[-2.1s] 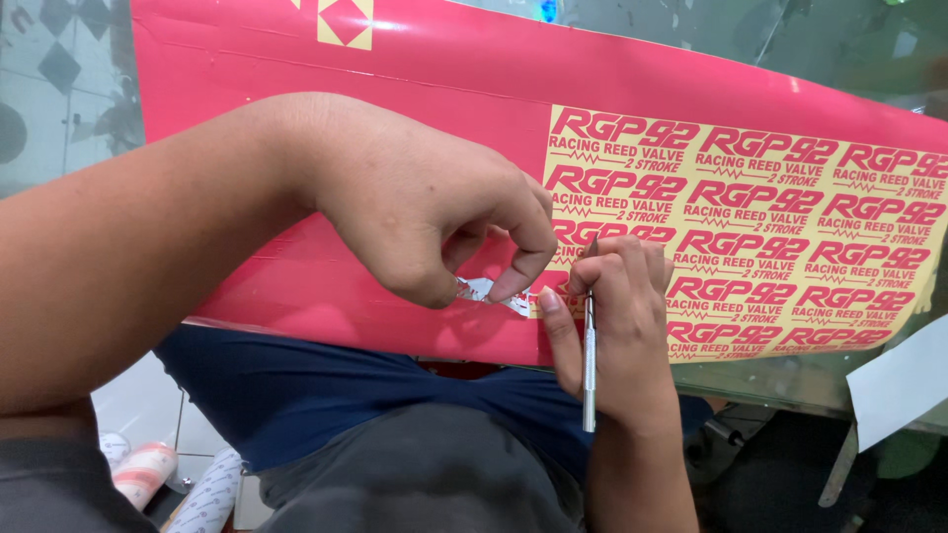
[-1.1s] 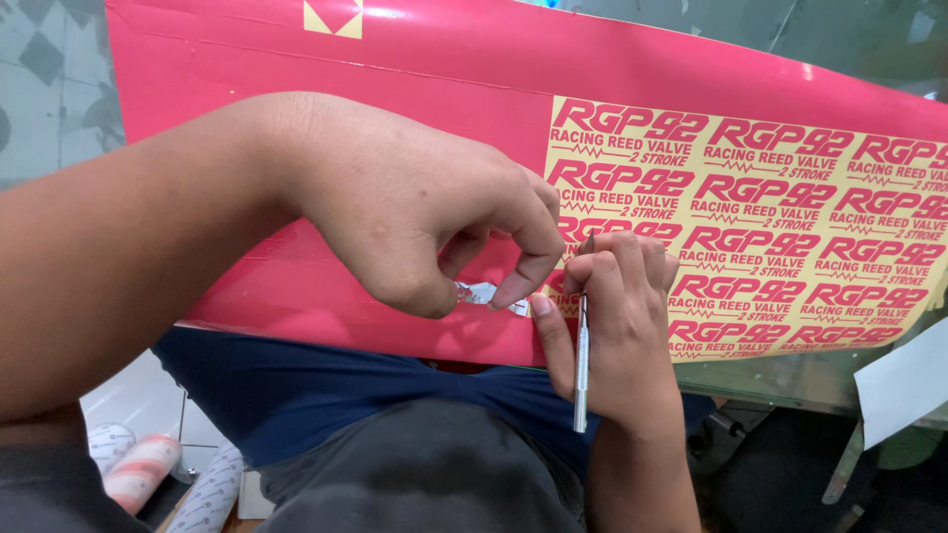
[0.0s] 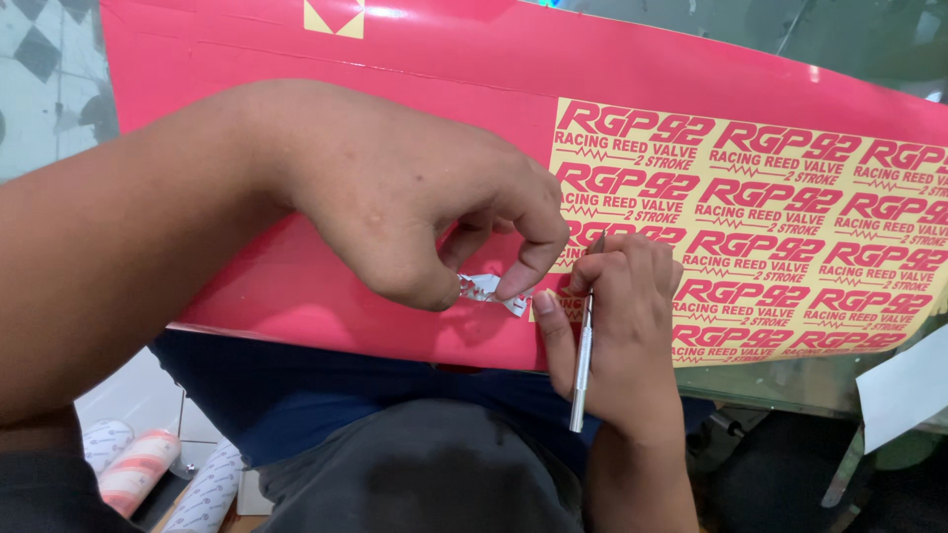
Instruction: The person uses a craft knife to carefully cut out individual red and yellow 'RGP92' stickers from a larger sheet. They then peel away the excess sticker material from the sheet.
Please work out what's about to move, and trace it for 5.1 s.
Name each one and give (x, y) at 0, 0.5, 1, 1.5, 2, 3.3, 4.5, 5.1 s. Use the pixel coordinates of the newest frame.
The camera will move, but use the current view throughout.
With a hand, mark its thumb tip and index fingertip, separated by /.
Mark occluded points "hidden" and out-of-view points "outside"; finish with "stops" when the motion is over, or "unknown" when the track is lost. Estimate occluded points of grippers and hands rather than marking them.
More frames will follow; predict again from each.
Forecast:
silver craft knife: (585, 349) (593, 348) (596, 341) (621, 354) (741, 407) hidden hidden hidden
peeled red and white vinyl scrap: (492, 290) (492, 292) (492, 292) (504, 301) (477, 18) (489, 402) (647, 363) (809, 448)
left hand: (446, 285)/(493, 303) (445, 284)/(492, 301) (445, 284)/(496, 304) (473, 278)/(511, 324) (431, 70)/outside outside outside outside/(795, 471)
right hand: (544, 293)/(578, 285) (559, 279)/(586, 287) (558, 277)/(586, 286) (571, 279)/(594, 284) (610, 240)/(609, 252) (583, 249)/(596, 184) (660, 359)/(657, 290) outside

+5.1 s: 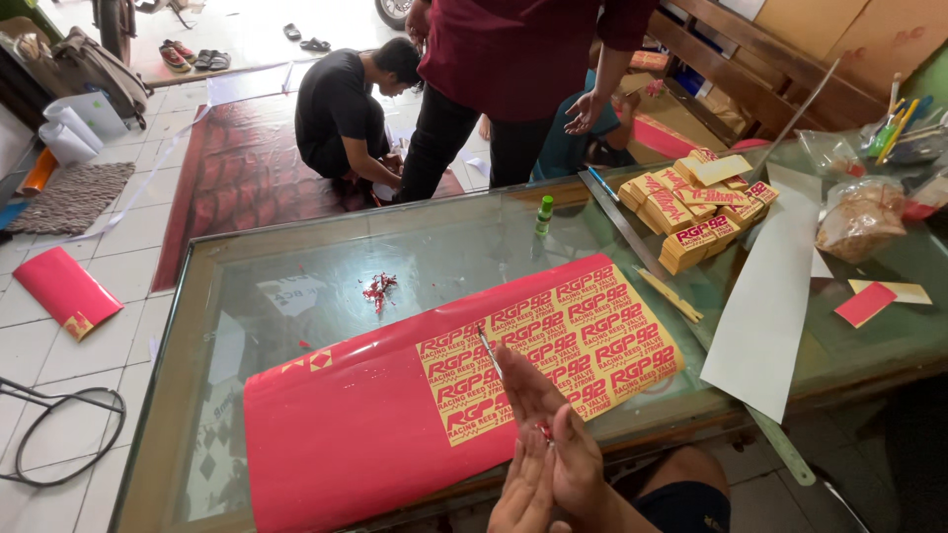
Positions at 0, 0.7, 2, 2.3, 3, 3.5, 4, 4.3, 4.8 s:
silver craft knife: (490, 355) (490, 355) (490, 355) (495, 382) (485, 328) (469, 350) (442, 357) (469, 337) (503, 361)
peeled red and white vinyl scrap: (545, 434) hidden hidden hidden (360, 333) stops
left hand: (570, 532)/(552, 451) (519, 506)/(518, 405) (403, 277)/(395, 269) (383, 269)/(359, 253) (330, 283)/(299, 323) (463, 431)/(410, 372) (453, 427)/(442, 355) (473, 429)/(468, 357) (480, 485)/(484, 348)
right hand: (562, 409)/(511, 357) (546, 524)/(502, 438) (474, 306)/(516, 319) (483, 333)/(502, 347) (527, 261)/(524, 280) (537, 305)/(502, 280) (506, 336)/(504, 356) (520, 353)/(509, 350) (525, 382)/(523, 381)

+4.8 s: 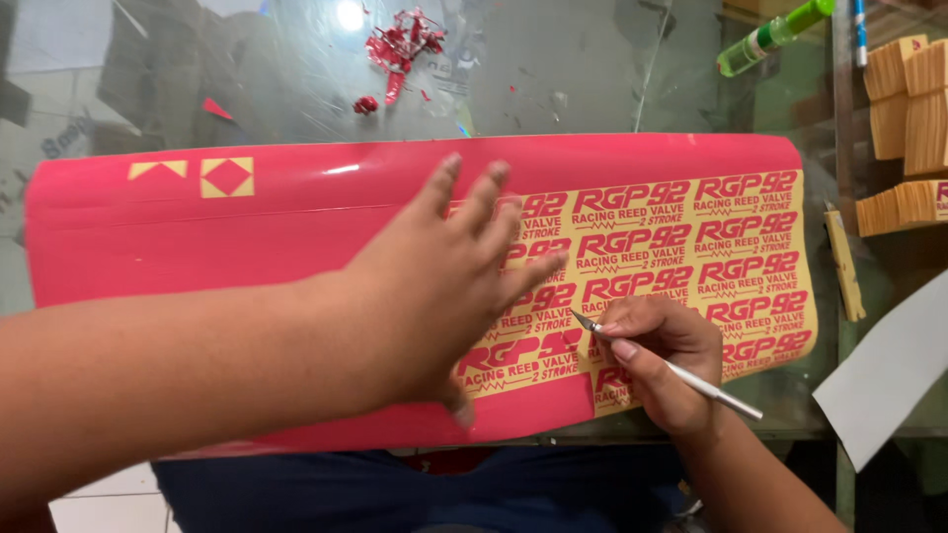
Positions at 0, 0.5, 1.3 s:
silver craft knife: (667, 366) (654, 419) (674, 441)
left hand: (470, 446)/(571, 249) (435, 439)/(575, 300) (433, 463)/(575, 319)
right hand: (618, 343)/(612, 337) (603, 367)/(597, 363) (596, 371)/(626, 399)

